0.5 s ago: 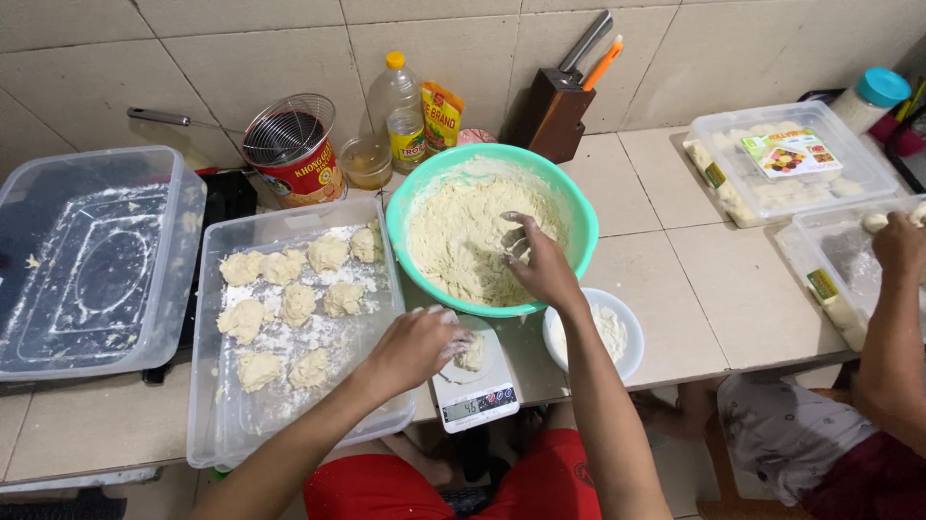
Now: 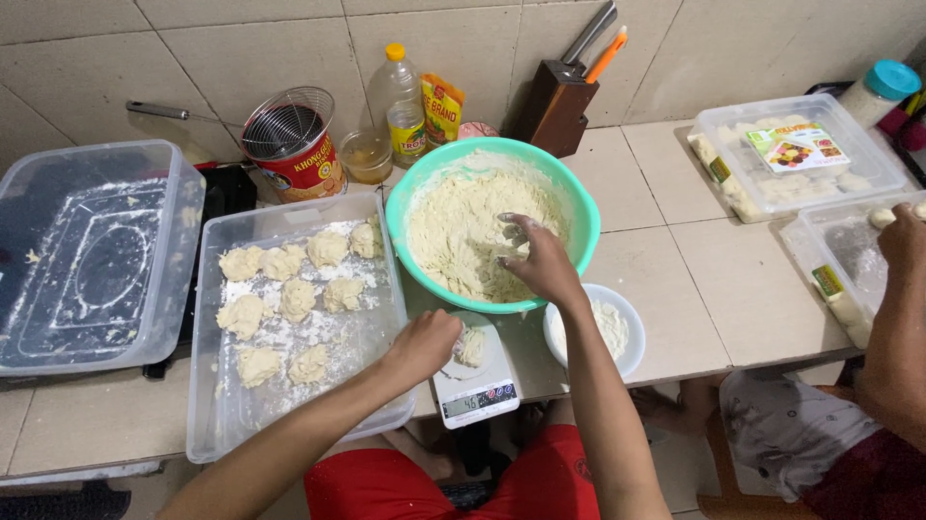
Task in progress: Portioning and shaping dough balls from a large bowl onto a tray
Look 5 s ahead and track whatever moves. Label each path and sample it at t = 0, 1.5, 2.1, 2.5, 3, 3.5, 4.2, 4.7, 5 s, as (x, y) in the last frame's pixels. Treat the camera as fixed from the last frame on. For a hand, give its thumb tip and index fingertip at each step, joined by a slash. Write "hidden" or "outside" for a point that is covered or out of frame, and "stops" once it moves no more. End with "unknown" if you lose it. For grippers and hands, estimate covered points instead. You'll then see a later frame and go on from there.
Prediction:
left hand: (444, 337)/(442, 344) (448, 358)/(483, 326) (455, 359)/(463, 346) (456, 356)/(461, 348) (459, 353)/(460, 350) (459, 355)/(453, 361) (449, 354)/(486, 329) (456, 357)/(470, 320) (472, 343)/(485, 310)
right hand: (501, 263)/(503, 218) (502, 260)/(503, 221) (500, 262)/(502, 222) (502, 261)/(504, 224) (503, 254)/(506, 222) (503, 259)/(505, 223) (505, 252)/(506, 222) (504, 254)/(509, 223) (524, 261)/(533, 256)

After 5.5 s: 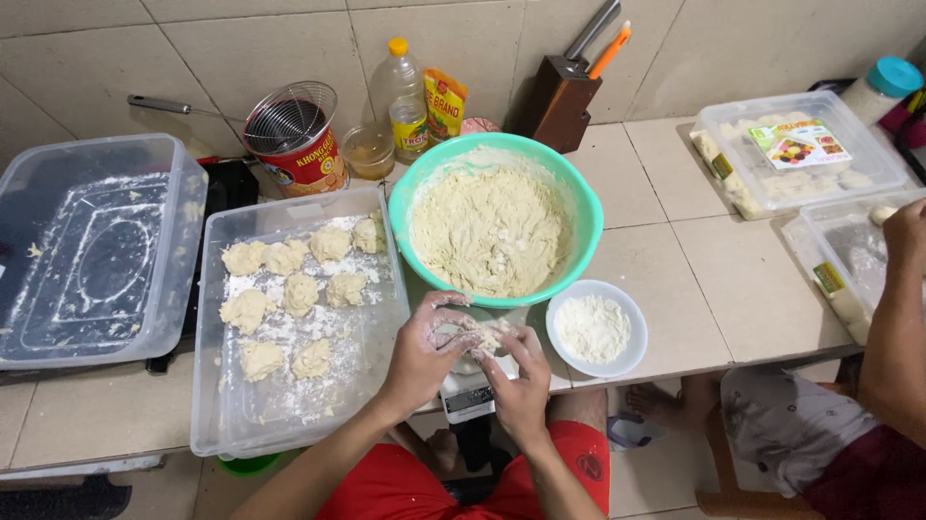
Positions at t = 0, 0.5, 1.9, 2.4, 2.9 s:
small lump of dough: (483, 338) (476, 352) (463, 334) (463, 339) (463, 343)
left hand: (476, 339)/(465, 302) (461, 358)/(474, 315) (445, 342)/(452, 303) (432, 345)/(430, 310) (421, 343)/(419, 304)
right hand: (483, 353)/(490, 337) (482, 360)/(482, 351) (472, 359)/(485, 337) (480, 360)/(489, 351) (507, 342)/(515, 331)

